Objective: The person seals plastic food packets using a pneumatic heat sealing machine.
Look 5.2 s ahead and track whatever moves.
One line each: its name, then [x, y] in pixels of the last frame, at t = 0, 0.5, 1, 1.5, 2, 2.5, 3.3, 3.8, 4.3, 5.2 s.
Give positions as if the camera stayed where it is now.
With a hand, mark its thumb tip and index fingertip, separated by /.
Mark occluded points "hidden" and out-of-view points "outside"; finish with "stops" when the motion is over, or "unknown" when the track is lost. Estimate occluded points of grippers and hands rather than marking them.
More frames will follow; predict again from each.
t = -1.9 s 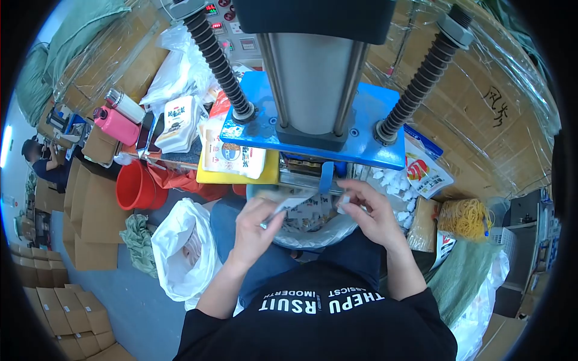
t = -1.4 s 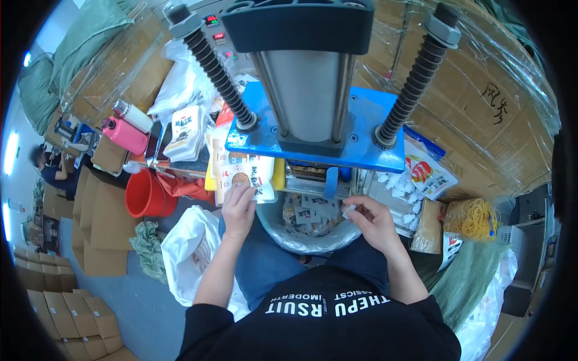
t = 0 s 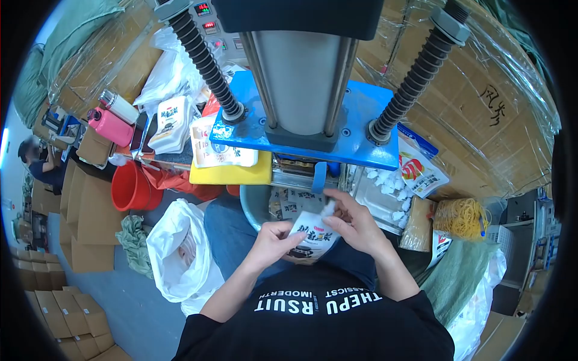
printed white plastic pouch: [311, 237] [300, 200] [301, 192] hidden hidden hidden hidden hidden hidden hidden
printed white plastic pouch: [224, 149] [224, 149] [236, 171] [305, 227] [301, 200] [300, 191] hidden hidden hidden hidden
printed white plastic pouch: hidden hidden hidden [227, 154] [227, 154] [235, 171] [300, 229] [299, 193] [299, 193] hidden
printed white plastic pouch: hidden hidden hidden hidden hidden hidden [221, 149] [221, 149] [236, 166] [303, 218]
small white plastic spout: hidden hidden [377, 188] [325, 215] hidden hidden hidden hidden hidden hidden
small white plastic spout: hidden hidden hidden hidden hidden [379, 183] [316, 191] hidden hidden hidden
small white plastic spout: hidden hidden hidden hidden hidden hidden hidden hidden [368, 181] [313, 180]
left hand: [304, 236]/[306, 235] [291, 186]/[295, 186] [237, 189]/[237, 177] [297, 234]/[296, 228] [296, 180]/[298, 179] [240, 197]/[239, 177] [300, 223]/[303, 219] [272, 174]/[267, 173] [237, 181]/[237, 177] [304, 208]/[308, 205]
right hand: [329, 218]/[325, 204] [388, 214]/[386, 204] [375, 192]/[380, 183] [326, 219]/[322, 211] [376, 190]/[378, 172] [380, 184]/[383, 175] [328, 210]/[326, 197] [364, 194]/[365, 182] [368, 186]/[369, 169] [340, 200]/[344, 172]

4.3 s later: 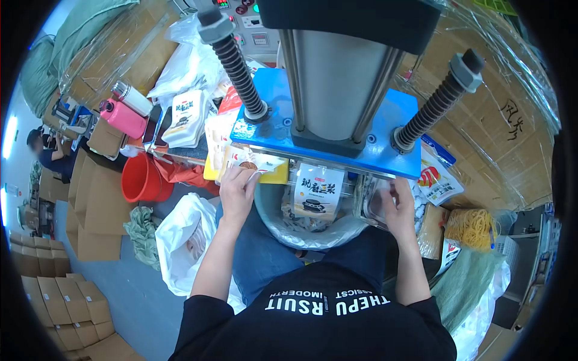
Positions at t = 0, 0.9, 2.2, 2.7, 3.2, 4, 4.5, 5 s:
printed white plastic pouch: [253, 164] [320, 221] [319, 195] hidden hidden hidden hidden hidden
printed white plastic pouch: hidden [243, 153] [271, 180] [317, 234] [315, 202] hidden hidden hidden
printed white plastic pouch: hidden hidden hidden [238, 149] [238, 149] [298, 216] hidden hidden
printed white plastic pouch: hidden hidden hidden hidden hidden [239, 149] [245, 157] [319, 228]
small white plastic spout: [386, 187] [332, 183] [322, 169] hidden hidden hidden hidden hidden
small white plastic spout: hidden hidden [363, 213] [333, 192] hidden hidden hidden hidden
small white plastic spout: hidden hidden hidden hidden hidden [356, 198] [359, 207] [341, 216]
left hand: [254, 179]/[254, 176] [320, 210]/[324, 207] [265, 197]/[266, 187] [314, 224]/[317, 221] [278, 172]/[268, 163] [279, 210]/[278, 205] [252, 171]/[251, 164] [313, 232]/[313, 226]
right hand: [384, 191]/[386, 174] [357, 205]/[363, 176] [367, 209]/[363, 207] [356, 200]/[357, 182] [392, 190]/[393, 179] [358, 207]/[352, 185] [359, 209]/[359, 200] [340, 220]/[336, 202]

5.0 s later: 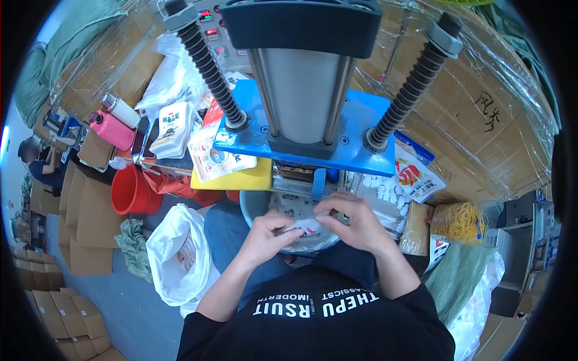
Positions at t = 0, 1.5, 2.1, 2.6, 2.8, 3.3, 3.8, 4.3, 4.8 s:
printed white plastic pouch: [223, 157] [295, 210] [293, 219] hidden hidden hidden hidden hidden hidden
printed white plastic pouch: hidden [224, 159] [230, 164] [304, 230] [307, 241] [309, 236] [303, 227] [297, 200] [297, 200]
printed white plastic pouch: hidden hidden hidden [222, 157] [222, 157] [222, 157] [222, 157] [222, 157] [236, 169]
small white plastic spout: hidden [342, 201] [341, 206] [325, 213] [330, 210] [331, 207] [314, 189] hidden hidden
left hand: [297, 234]/[297, 228] [284, 220]/[281, 217] [238, 181]/[236, 176] [298, 233]/[296, 227] [304, 233]/[305, 232] [305, 232]/[305, 232] [299, 218]/[302, 215] [266, 178]/[261, 172] [240, 182]/[235, 180]
right hand: [322, 221]/[316, 203] [345, 206]/[340, 186] [340, 205]/[338, 198] [324, 219]/[319, 206] [330, 212]/[327, 202] [332, 210]/[328, 197] [341, 202]/[339, 183] [369, 196]/[370, 184] [370, 197]/[369, 186]

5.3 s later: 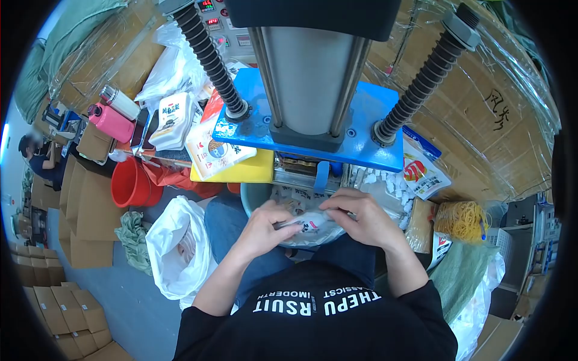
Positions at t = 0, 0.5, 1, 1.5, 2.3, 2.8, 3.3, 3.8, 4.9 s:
printed white plastic pouch: [305, 224] [300, 200] [300, 193] hidden hidden hidden hidden hidden hidden
printed white plastic pouch: [220, 149] [220, 149] [235, 165] [284, 196] [298, 216] hidden hidden hidden hidden
printed white plastic pouch: hidden hidden hidden [223, 152] [227, 153] [303, 230] [310, 238] [304, 202] hidden
small white plastic spout: hidden hidden [375, 181] [334, 203] [334, 205] [321, 215] [329, 213] hidden hidden
small white plastic spout: hidden hidden hidden hidden hidden hidden hidden [374, 188] [336, 211]
left hand: [293, 228]/[294, 220] [295, 187]/[298, 185] [243, 194]/[241, 174] [280, 210]/[277, 206] [223, 164]/[225, 157] [295, 236]/[297, 231] [304, 235]/[304, 235] [298, 186]/[302, 183] [287, 217]/[286, 207]
right hand: [330, 215]/[324, 208] [360, 175]/[361, 170] [375, 178]/[375, 177] [339, 203]/[335, 192] [336, 207]/[332, 198] [322, 224]/[316, 212] [330, 217]/[324, 204] [379, 196]/[381, 180] [341, 207]/[340, 198]

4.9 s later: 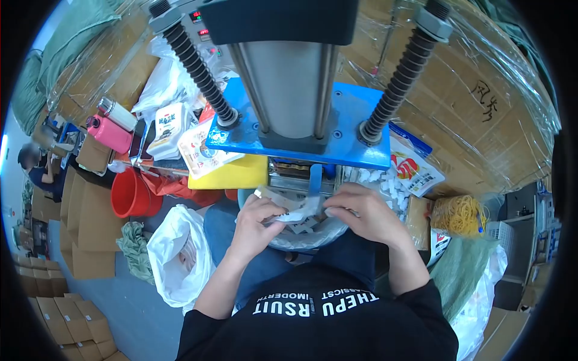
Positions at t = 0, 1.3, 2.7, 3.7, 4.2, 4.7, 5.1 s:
printed white plastic pouch: [289, 208] [298, 192] hidden hidden hidden hidden hidden
printed white plastic pouch: [210, 151] [227, 171] [296, 199] hidden hidden hidden hidden
printed white plastic pouch: hidden hidden hidden [305, 231] [298, 204] [299, 187] hidden
printed white plastic pouch: hidden hidden hidden [207, 154] [207, 154] [228, 174] [291, 210]
small white plastic spout: hidden hidden hidden hidden [362, 186] [349, 193] [334, 201]
left hand: [282, 220]/[281, 210] [232, 186]/[229, 175] [243, 166]/[232, 155] [299, 234]/[302, 229] [291, 186]/[294, 185] [234, 191]/[232, 177] [281, 221]/[281, 213]
right hand: [334, 208]/[332, 199] [367, 192]/[363, 184] [367, 184]/[366, 177] [315, 215]/[311, 198] [366, 195]/[366, 184] [379, 185]/[378, 172] [335, 207]/[329, 193]

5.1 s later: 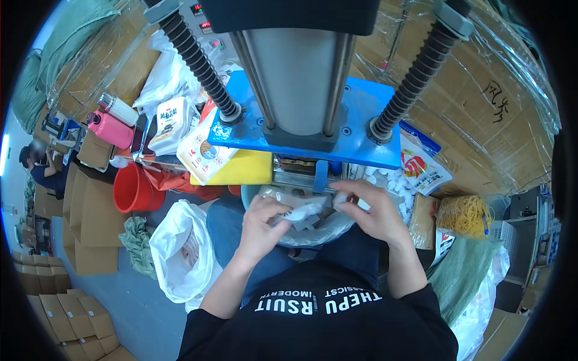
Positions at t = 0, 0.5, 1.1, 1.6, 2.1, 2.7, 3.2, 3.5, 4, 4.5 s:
printed white plastic pouch: [296, 208] [303, 203] [304, 183] hidden hidden hidden hidden hidden hidden hidden
printed white plastic pouch: [209, 150] [209, 150] [227, 167] [279, 197] [306, 222] [301, 191] [301, 191] hidden hidden hidden
small stack of printed pouches: [207, 149] [207, 149] [207, 149] [207, 149] [207, 149] [198, 154] [206, 150] [215, 135] [208, 135] [208, 135]
printed white plastic pouch: hidden hidden hidden hidden hidden hidden hidden hidden [229, 162] [260, 183]
small white plastic spout: [340, 199] [305, 163] hidden hidden hidden hidden hidden hidden hidden hidden
small white plastic spout: hidden hidden hidden [344, 203] [319, 182] [312, 176] [306, 171] hidden hidden hidden
small white plastic spout: hidden hidden hidden hidden hidden hidden hidden hidden [375, 174] [339, 213]
left hand: [285, 219]/[286, 211] [296, 187]/[300, 183] [242, 187]/[239, 169] [277, 212]/[276, 204] [300, 214]/[302, 212] [212, 156]/[197, 147] [197, 153]/[183, 140] [208, 128]/[204, 98] [229, 186]/[230, 169] [256, 199]/[253, 196]
right hand: [341, 206]/[336, 191] [364, 191]/[362, 179] [377, 181]/[377, 179] [345, 202]/[343, 191] [336, 201]/[336, 186] [369, 178]/[373, 164] [368, 177]/[371, 166] [370, 178]/[370, 167] [374, 179]/[375, 168] [343, 212]/[339, 202]

